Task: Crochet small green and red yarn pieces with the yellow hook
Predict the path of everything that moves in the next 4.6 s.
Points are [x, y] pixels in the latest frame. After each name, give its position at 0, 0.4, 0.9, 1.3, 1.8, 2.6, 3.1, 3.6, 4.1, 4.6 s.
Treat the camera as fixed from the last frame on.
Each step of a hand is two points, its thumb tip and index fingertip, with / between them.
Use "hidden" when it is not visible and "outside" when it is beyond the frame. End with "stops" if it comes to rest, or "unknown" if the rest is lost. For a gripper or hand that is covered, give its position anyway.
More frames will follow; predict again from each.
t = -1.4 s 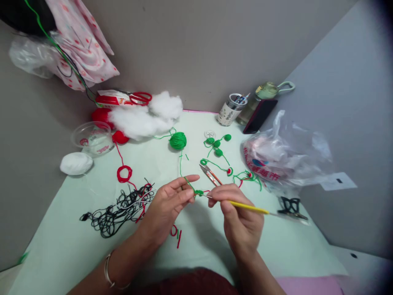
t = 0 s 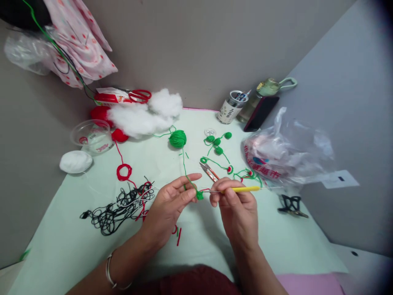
yellow-handled crochet hook: [243, 189] [245, 191] [237, 193] [240, 187] [245, 188] [240, 218] [239, 202] [239, 197] [248, 203] [240, 213]
small green crochet piece: [200, 195] [199, 192] [203, 194] [206, 196] [203, 198] [201, 196] [203, 196] [202, 196] [198, 193] [210, 198]
left hand: [200, 188]/[201, 176] [198, 187]/[198, 172] [204, 192]/[197, 169] [204, 194]/[193, 166] [200, 192]/[195, 167] [201, 190]/[200, 174] [202, 193]/[200, 176] [203, 194]/[203, 178] [201, 190]/[204, 181] [207, 195]/[204, 174]
right hand: [225, 188]/[217, 190] [225, 188]/[217, 189] [217, 190]/[209, 190] [225, 186]/[217, 190] [228, 189]/[218, 193] [215, 202]/[205, 198] [212, 196]/[203, 195] [220, 192]/[211, 192] [221, 195]/[212, 191] [213, 196]/[208, 193]

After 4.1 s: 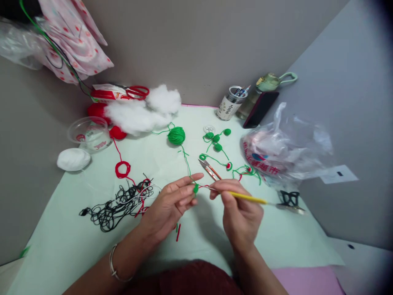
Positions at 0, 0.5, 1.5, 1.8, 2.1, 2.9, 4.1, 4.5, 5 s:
yellow-handled crochet hook: [246, 197] [238, 208] [247, 191] [250, 194] [250, 194] [241, 223] [216, 228] [247, 194] [247, 192]
small green crochet piece: [196, 188] [208, 194] [203, 195] [203, 194] [202, 194] [199, 194] stops
left hand: [200, 186]/[203, 177] [206, 190]/[202, 170] [201, 188]/[202, 173] [200, 189]/[201, 174] [199, 187]/[200, 173] [200, 187]/[198, 173] [204, 188]/[200, 170] stops
right hand: [219, 190]/[210, 187] [211, 191]/[206, 188] [227, 190]/[217, 189] [227, 190]/[218, 189] [227, 192]/[216, 191] [213, 205]/[203, 201] [203, 200]/[196, 193] [225, 189]/[217, 188] [227, 188]/[220, 188]

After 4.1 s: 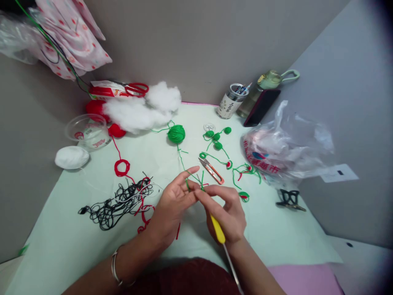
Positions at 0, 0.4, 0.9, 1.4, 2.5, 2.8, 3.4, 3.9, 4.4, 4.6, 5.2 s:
yellow-handled crochet hook: [217, 227] [248, 193] [249, 191] [239, 197] [243, 201] [244, 193] [244, 189] [237, 184] [250, 196] [246, 197] [251, 197]
small green crochet piece: [202, 188] [198, 190] [200, 190] [201, 189] [198, 190] [196, 191] [198, 193] [199, 194] stops
right hand: [204, 199]/[196, 192] [225, 188]/[218, 187] [228, 187]/[221, 187] [215, 188]/[209, 186] [217, 190]/[211, 187] [223, 188]/[217, 186] [225, 185]/[218, 186] [225, 182]/[218, 185] [226, 191]/[218, 192] [222, 192]/[214, 194] [227, 192]/[220, 193]

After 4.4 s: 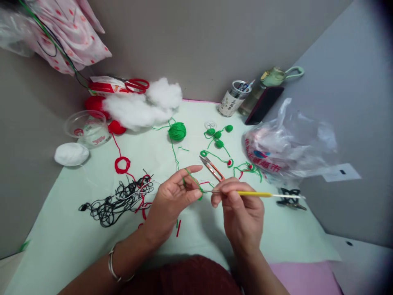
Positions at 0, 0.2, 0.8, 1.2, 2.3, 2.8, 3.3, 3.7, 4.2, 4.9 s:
yellow-handled crochet hook: [252, 194] [248, 196] [253, 195] [252, 197] [238, 193] [238, 187] [237, 192] [233, 198] [231, 209] [249, 186]
left hand: [204, 188]/[200, 167] [203, 189]/[199, 167] [206, 189]/[201, 166] [207, 191]/[202, 168] [209, 194]/[205, 170] [208, 195]/[201, 165] [202, 182]/[201, 164] [206, 187]/[194, 161] [210, 194]/[203, 164] [205, 191]/[205, 172]
right hand: [228, 189]/[219, 190] [224, 190]/[215, 192] [229, 190]/[222, 191] [228, 193]/[221, 193] [215, 186]/[210, 185] [220, 184]/[213, 181] [216, 185]/[208, 184] [209, 190]/[201, 187] [213, 188]/[205, 186] [231, 185]/[220, 186]

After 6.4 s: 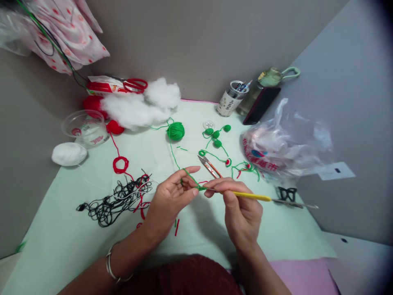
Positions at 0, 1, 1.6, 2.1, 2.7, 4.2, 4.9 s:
yellow-handled crochet hook: [249, 196] [248, 195] [251, 192] [234, 196] [246, 184] [251, 199] [243, 181]
right hand: [225, 190]/[215, 190] [223, 188]/[214, 187] [223, 186]/[214, 185] [215, 186]/[206, 185] [229, 183]/[218, 184] [223, 188]/[215, 185] [229, 180]/[217, 182]

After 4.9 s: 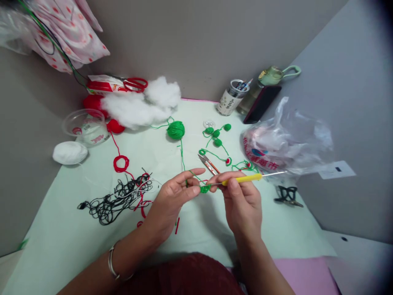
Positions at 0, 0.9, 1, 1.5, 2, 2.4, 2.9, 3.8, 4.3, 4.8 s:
yellow-handled crochet hook: [243, 179] [243, 212] [231, 219] [250, 195] [249, 192] [250, 194] [252, 200] [239, 187] [245, 185] [246, 184]
left hand: [203, 185]/[206, 170] [200, 188]/[196, 167] [201, 188]/[195, 166] [200, 183]/[199, 167] [199, 186]/[199, 168] [199, 187]/[198, 168] [200, 182]/[202, 168] [202, 183]/[198, 162] [202, 183]/[204, 166] [206, 185]/[203, 164]
right hand: [229, 178]/[217, 180] [215, 199]/[204, 196] [213, 198]/[202, 194] [225, 187]/[216, 185] [225, 187]/[216, 186] [225, 189]/[215, 187] [223, 192]/[213, 187] [217, 184]/[209, 182] [231, 181]/[223, 182] [231, 181]/[222, 180]

